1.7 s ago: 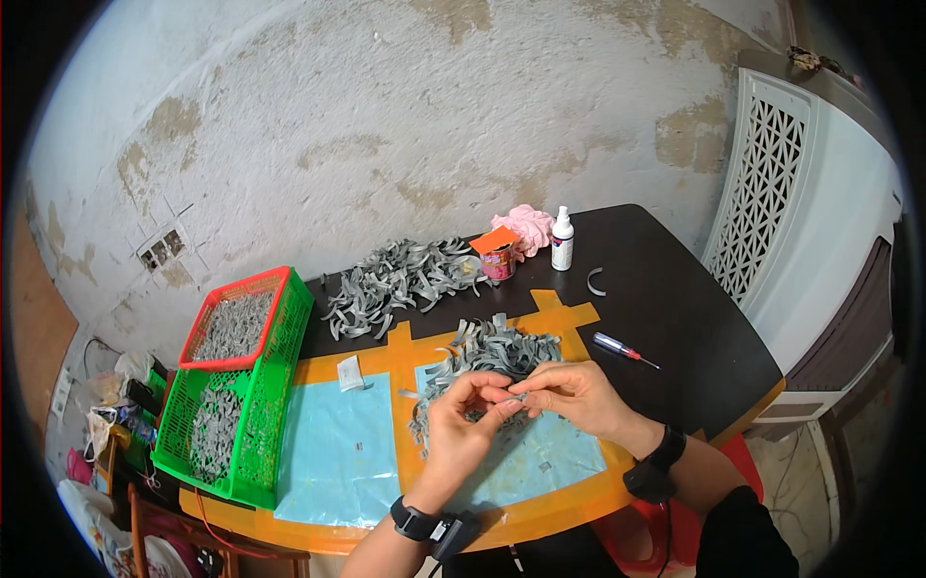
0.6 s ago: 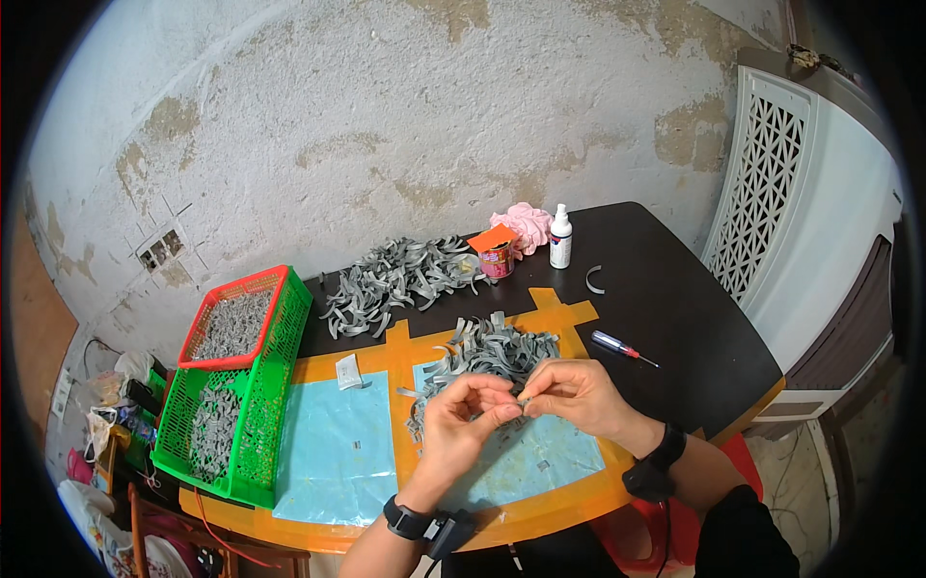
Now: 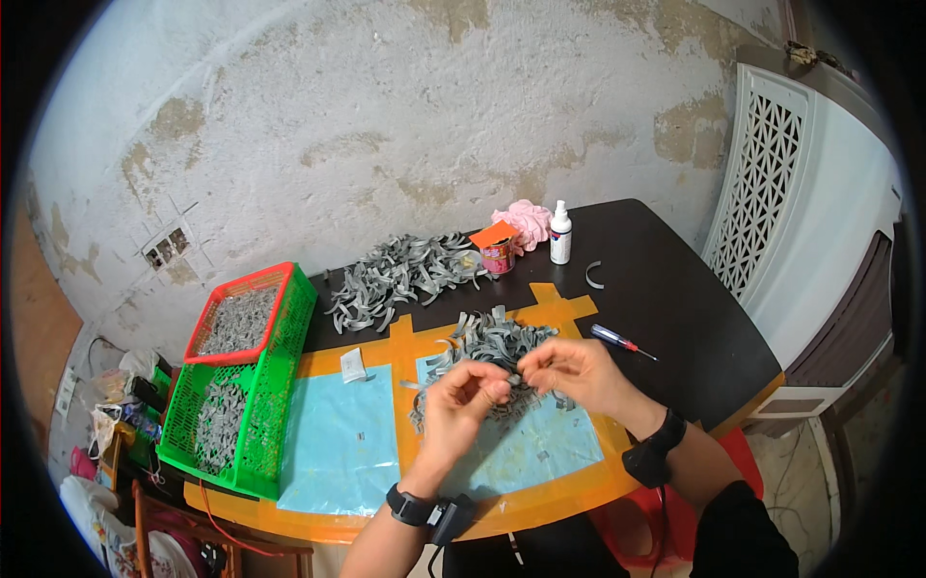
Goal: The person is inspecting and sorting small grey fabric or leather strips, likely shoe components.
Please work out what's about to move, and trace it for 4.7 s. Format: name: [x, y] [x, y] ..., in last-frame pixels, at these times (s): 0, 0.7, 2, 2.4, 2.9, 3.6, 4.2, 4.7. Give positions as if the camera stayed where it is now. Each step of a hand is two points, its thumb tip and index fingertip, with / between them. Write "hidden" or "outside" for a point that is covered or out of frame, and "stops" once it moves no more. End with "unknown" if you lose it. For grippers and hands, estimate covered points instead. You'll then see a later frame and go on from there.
left hand: [511, 388]/[505, 378] [227, 383]/[217, 367] [492, 387]/[490, 370] [520, 424]/[517, 411] [519, 393]/[516, 382] [517, 397]/[514, 382] stops
right hand: [534, 382]/[529, 376] [536, 371]/[531, 361] [555, 348]/[549, 342] [540, 369]/[535, 363] [533, 381]/[531, 377] [539, 383]/[528, 376] [544, 387]/[537, 365] [540, 394]/[528, 375]

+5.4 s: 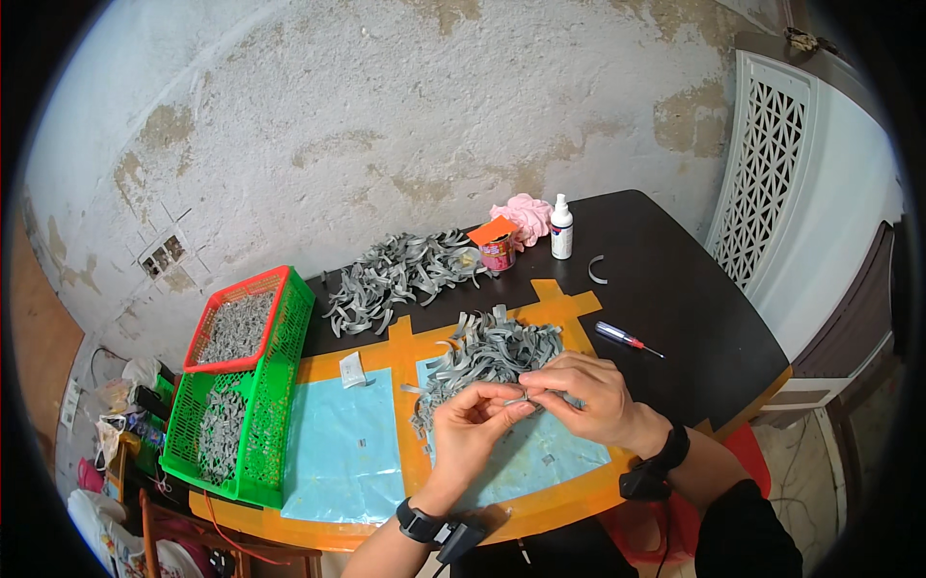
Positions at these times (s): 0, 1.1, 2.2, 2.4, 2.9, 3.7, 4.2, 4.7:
right hand: [540, 393]/[534, 374] [542, 390]/[533, 388] [543, 390]/[537, 389] [546, 390]/[542, 392] [546, 394]/[548, 395] [536, 392]/[534, 385] [537, 403]/[528, 396] [538, 384]/[535, 383]

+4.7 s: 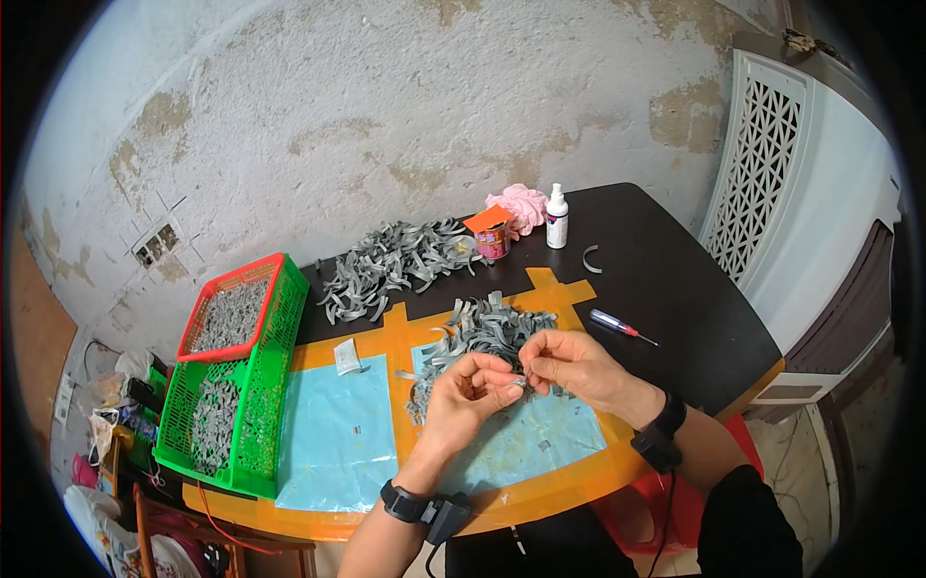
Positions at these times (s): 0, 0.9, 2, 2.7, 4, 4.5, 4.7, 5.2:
small grey fabric piece: [521, 381] [512, 368] [510, 364] [507, 369] [511, 373] [514, 376] stops
left hand: [519, 389]/[509, 367] [512, 376]/[513, 377] [513, 377]/[511, 364] [504, 374]/[494, 355] [507, 379]/[504, 359] [515, 387]/[510, 368] [519, 390]/[515, 371] [510, 384]/[511, 369]

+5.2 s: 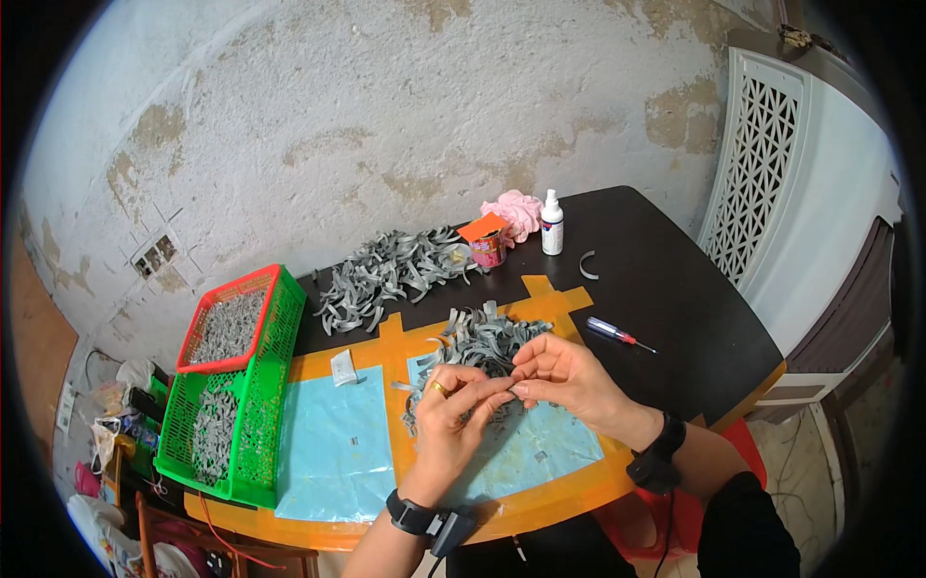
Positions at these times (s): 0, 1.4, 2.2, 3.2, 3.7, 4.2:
small grey fabric piece: [512, 387] [518, 395] [516, 395] [516, 405] [512, 406] [506, 386]
right hand: [525, 386]/[521, 365] [529, 393]/[526, 368] [527, 392]/[528, 371] [527, 402]/[537, 376] [526, 403]/[544, 375] [523, 394]/[503, 378]

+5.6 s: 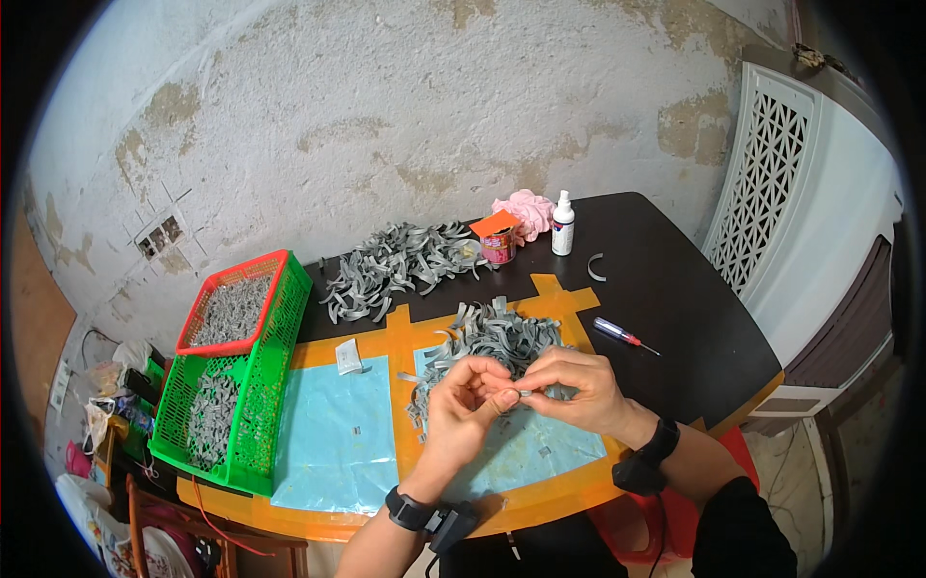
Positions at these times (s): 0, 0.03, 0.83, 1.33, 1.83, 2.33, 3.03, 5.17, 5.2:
small grey fabric piece: [522, 393] [522, 393] [501, 382] [242, 326] hidden hidden hidden hidden hidden
small grey fabric piece: hidden hidden hidden [527, 401] [518, 391] [514, 383] [517, 379] [519, 391] [520, 389]
left hand: [518, 393]/[505, 372] [518, 393]/[506, 372] [495, 373]/[498, 385] [236, 326]/[245, 320] [279, 348]/[274, 342] [509, 380]/[508, 374] [504, 383]/[509, 371] [512, 392]/[516, 381] [509, 391]/[514, 380]
right hand: [532, 396]/[525, 382] [532, 396]/[525, 382] [530, 385]/[524, 372] [538, 407]/[532, 399] [529, 394]/[528, 389] [529, 386]/[524, 376] [534, 371]/[523, 371] [532, 390]/[527, 376] [533, 391]/[527, 377]

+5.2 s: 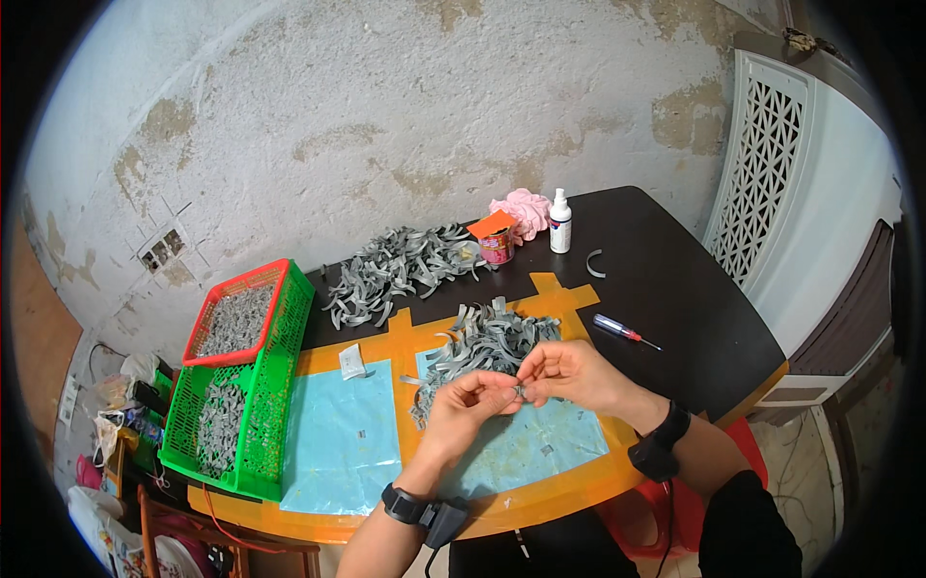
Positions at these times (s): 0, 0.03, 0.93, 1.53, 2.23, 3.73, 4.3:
right hand: [532, 389]/[526, 375] [533, 390]/[527, 376] [540, 399]/[533, 396] [538, 397]/[536, 395] [530, 394]/[528, 390] [532, 387]/[524, 377] [536, 403]/[536, 393]

